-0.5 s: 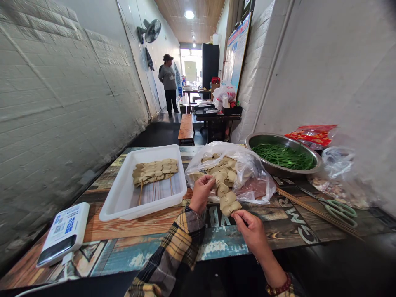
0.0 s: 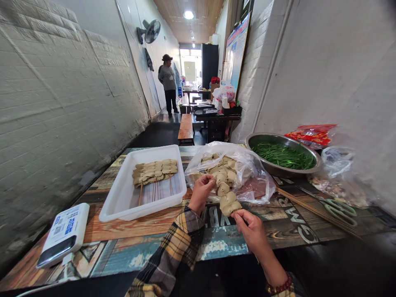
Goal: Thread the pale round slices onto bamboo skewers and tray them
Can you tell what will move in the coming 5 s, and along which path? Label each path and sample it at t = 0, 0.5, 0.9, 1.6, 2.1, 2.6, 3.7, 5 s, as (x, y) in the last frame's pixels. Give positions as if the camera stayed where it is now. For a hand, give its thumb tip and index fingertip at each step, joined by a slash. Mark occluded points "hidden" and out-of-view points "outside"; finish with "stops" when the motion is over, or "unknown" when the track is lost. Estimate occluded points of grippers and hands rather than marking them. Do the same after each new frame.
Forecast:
bamboo skewer with pale round slices: (227, 199) (230, 196) (231, 195) (228, 196) (226, 197) (227, 197) (233, 192) (233, 194)
left hand: (218, 179)/(215, 181) (218, 178)/(219, 177) (226, 186)/(222, 186) (222, 181)/(222, 186) (217, 177)/(220, 177) (224, 182)/(224, 179) (228, 186)/(225, 183) (234, 192)/(232, 186)
right hand: (235, 214)/(231, 220) (238, 212)/(233, 218) (239, 211)/(234, 216) (236, 213)/(232, 218) (235, 214)/(231, 219) (235, 214)/(231, 218) (241, 210)/(236, 213) (237, 209)/(233, 213)

